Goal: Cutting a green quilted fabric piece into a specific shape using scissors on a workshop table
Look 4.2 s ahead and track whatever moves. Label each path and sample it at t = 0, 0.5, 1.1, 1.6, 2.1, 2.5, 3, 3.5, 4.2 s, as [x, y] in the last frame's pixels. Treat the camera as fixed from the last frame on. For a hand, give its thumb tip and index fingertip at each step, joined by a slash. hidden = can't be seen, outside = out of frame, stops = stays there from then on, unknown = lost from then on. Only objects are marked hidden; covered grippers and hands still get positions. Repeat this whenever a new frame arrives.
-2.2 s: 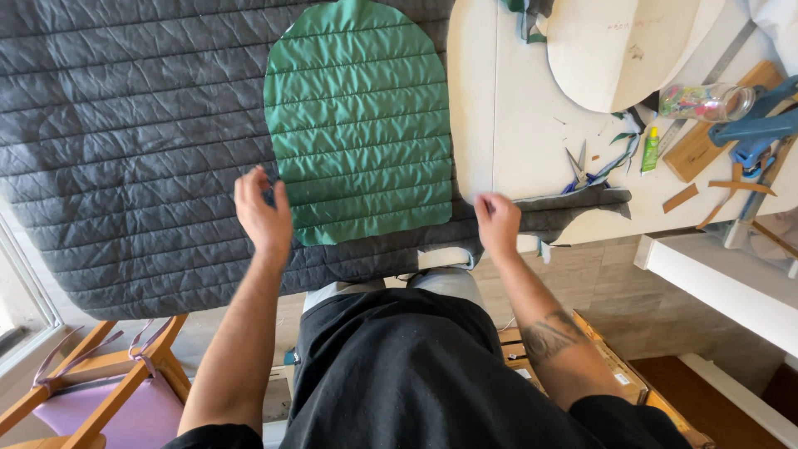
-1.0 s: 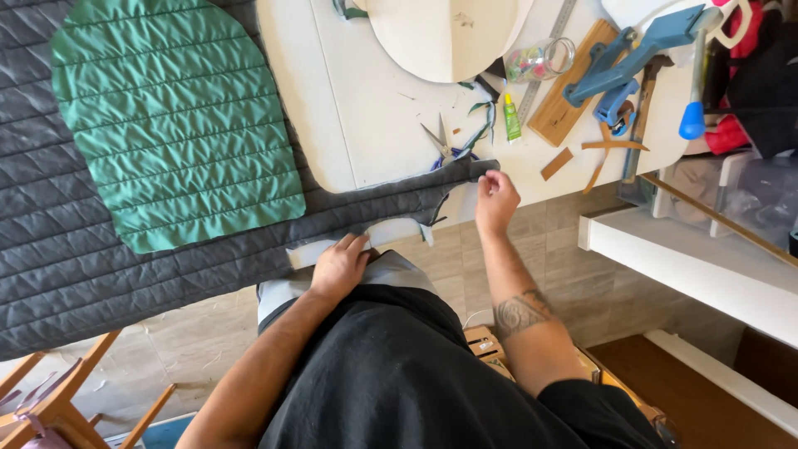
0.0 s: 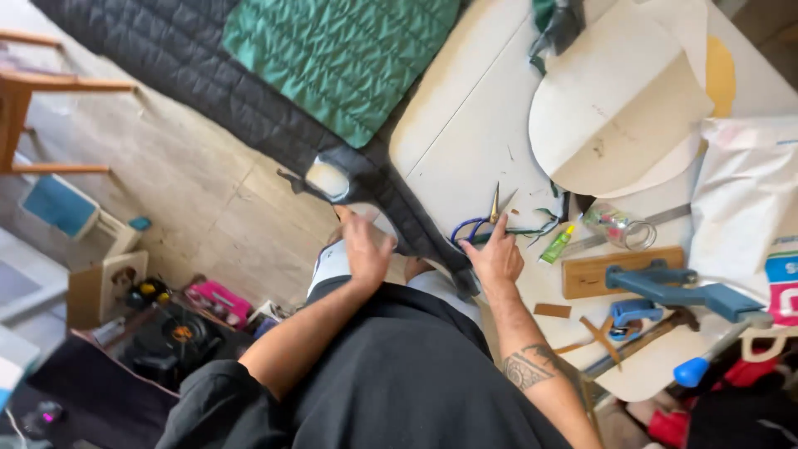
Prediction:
blue-handled scissors: [491, 222] [511, 210] [477, 183] [447, 149] [405, 159] [404, 156] [379, 171] [411, 166] [423, 209]
large dark gray quilted fabric: [187, 69] [228, 119] [177, 104] [228, 123] [218, 121] [216, 117] [212, 123] outside outside
ragged gray and green fabric strip: [430, 243] [441, 242] [413, 221] [441, 222] [446, 220] [443, 223] [442, 223] [379, 231] outside
left hand: [391, 237]/[369, 214] [373, 203]/[363, 198] [364, 226]/[357, 205] [419, 211]/[417, 209] [415, 217]/[416, 216] [412, 220]/[411, 219] [413, 219]/[411, 220] [353, 236]/[347, 232] outside
right hand: [462, 244]/[505, 215] [492, 238]/[521, 210] [456, 201]/[466, 173] [431, 163]/[442, 158] [395, 173]/[411, 155] [394, 171]/[415, 152] [365, 188]/[386, 163] [392, 184]/[400, 162] [405, 202]/[413, 199]

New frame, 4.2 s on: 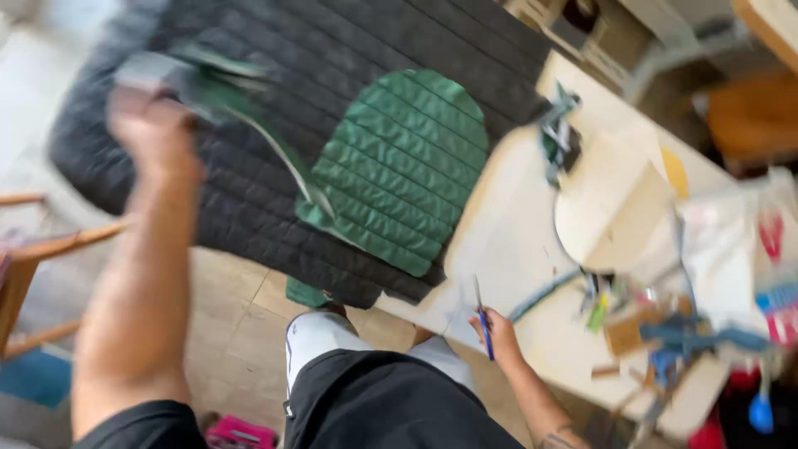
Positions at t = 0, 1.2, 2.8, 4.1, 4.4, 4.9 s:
blue-handled scissors: [483, 318] [522, 168] [501, 276] stops
left hand: [185, 101]/[174, 94] [584, 102]/[585, 114] outside [316, 183]/[315, 176] stops
right hand: [471, 319]/[474, 312] [532, 149]/[528, 180] [486, 280]/[529, 274] [433, 259]/[435, 262] [431, 263]/[433, 266] [429, 267]/[430, 271]

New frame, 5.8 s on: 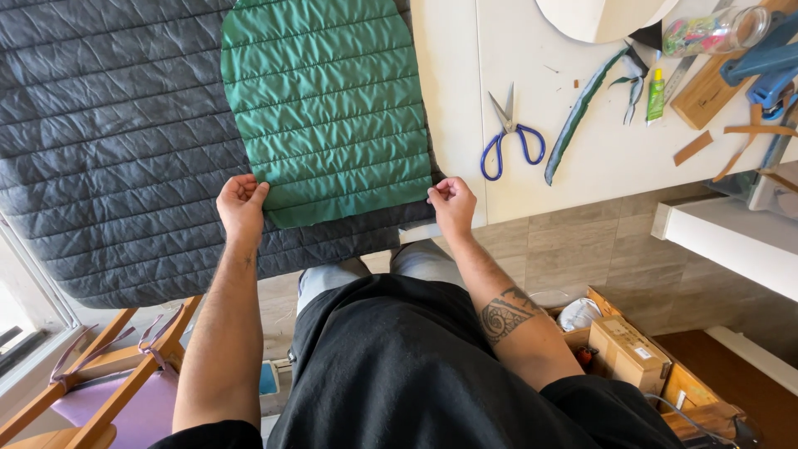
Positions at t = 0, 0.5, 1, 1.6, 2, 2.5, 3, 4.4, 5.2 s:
large dark gray quilted fabric: [125, 137] [125, 137] [125, 137] [125, 137] [125, 137] [125, 137] [125, 137] outside outside
left hand: [266, 184]/[257, 177] [269, 184]/[259, 178] [264, 182]/[234, 168] [259, 169]/[212, 139] [339, 153]/[312, 111] [367, 111]/[340, 70] [259, 2]/outside outside outside
right hand: [431, 192]/[438, 189] [431, 191]/[437, 189] [424, 187]/[433, 177] [447, 212]/[464, 191] [542, 158]/[547, 155] [555, 76]/[554, 69] [421, 26]/[420, 22] outside outside

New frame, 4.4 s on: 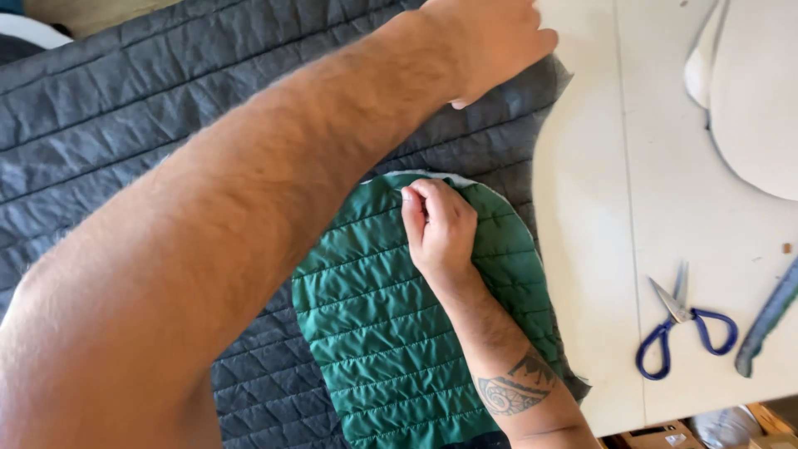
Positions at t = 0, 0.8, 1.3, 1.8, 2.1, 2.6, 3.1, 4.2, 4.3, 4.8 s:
green quilted fabric piece: [418, 318] [417, 319] [418, 321] [419, 325] [419, 322] [419, 324] [418, 322] [423, 300] stops
large dark gray quilted fabric: [199, 106] [158, 113] [155, 135] [150, 152] [155, 145] [159, 150] [150, 158] [433, 95] stops
left hand: [449, 93]/[514, 49] [381, 197]/[414, 150] [372, 198]/[395, 156] [375, 195]/[397, 168] [372, 191]/[409, 168] [375, 189]/[436, 156] [383, 179]/[427, 158] [375, 251]/[371, 231] [452, 346]/[432, 314] [549, 404]/[510, 346]
right hand: [412, 192]/[410, 194] [412, 193]/[414, 190] [413, 196]/[418, 192] [415, 193]/[415, 187] [419, 191]/[415, 186] [408, 197]/[405, 194] [404, 201]/[402, 204] [720, 341]/[710, 331] outside outside

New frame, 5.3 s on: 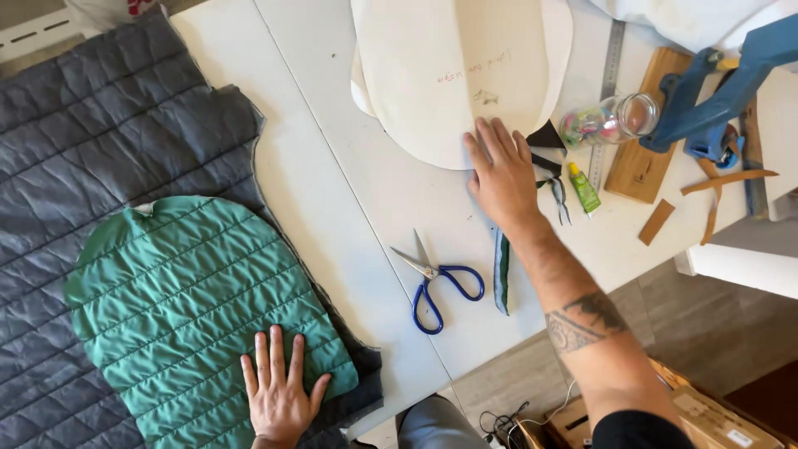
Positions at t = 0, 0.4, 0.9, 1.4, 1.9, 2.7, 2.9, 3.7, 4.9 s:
green quilted fabric piece: [206, 324] [206, 324] [206, 324] [206, 324] [206, 324] [206, 324] [206, 324] [233, 340] [226, 367]
large dark gray quilted fabric: [100, 143] [100, 143] [100, 143] [100, 143] [100, 143] [100, 143] [100, 143] [280, 440] outside
rounded cream paper pattern: [451, 69] [584, 9] [440, 84] stops
left hand: [330, 374]/[298, 334] [327, 374]/[296, 334] [329, 372]/[300, 333] [325, 377]/[294, 340] outside [366, 446]/[358, 445] [367, 447]/[364, 432] [299, 414]/[307, 418] [311, 404]/[312, 416]
right hand: [478, 170]/[470, 135] outside [461, 176]/[464, 171] [449, 183]/[452, 186] [316, 399]/[327, 404] outside/[254, 435] outside/[258, 443] [251, 444]/[265, 434] [252, 442]/[260, 435]

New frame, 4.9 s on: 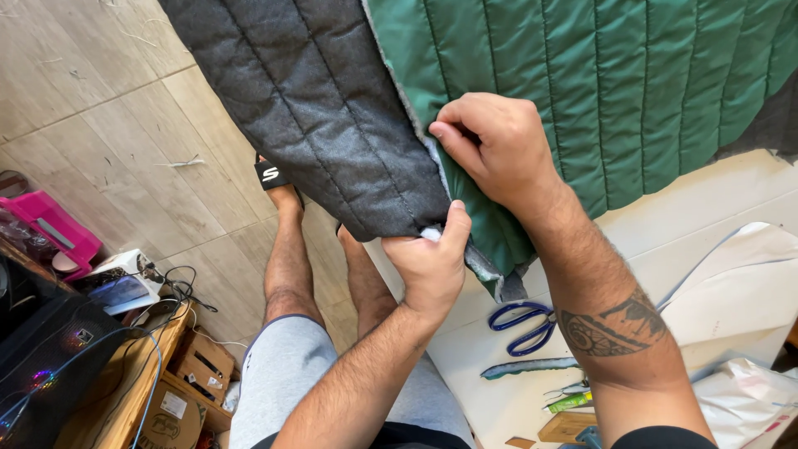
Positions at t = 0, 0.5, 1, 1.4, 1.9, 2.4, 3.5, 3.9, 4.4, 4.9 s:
blue-handled scissors: [539, 322] [539, 322] [539, 322] [539, 322] [539, 322] [554, 349] [505, 300] [496, 299] [484, 297] [480, 291]
green quilted fabric piece: [580, 87] [580, 91] [584, 99] [537, 172] stops
large dark gray quilted fabric: [312, 100] [308, 104] [308, 108] outside outside outside [349, 143] [355, 148] [359, 155] [351, 156]
left hand: [459, 201]/[444, 205] [461, 196]/[422, 177] [454, 192]/[426, 176] [476, 337]/[464, 313] [494, 261]/[510, 198] [424, 328]/[412, 289] [456, 268]/[438, 262] stops
right hand: [436, 116]/[439, 126] [437, 121]/[438, 127] [442, 127]/[462, 142] [637, 268]/[626, 269] [500, 337]/[561, 335] [517, 380]/[564, 344] [498, 330]/[502, 304] [485, 329]/[499, 317] [470, 315]/[487, 313] [469, 311]/[482, 313]

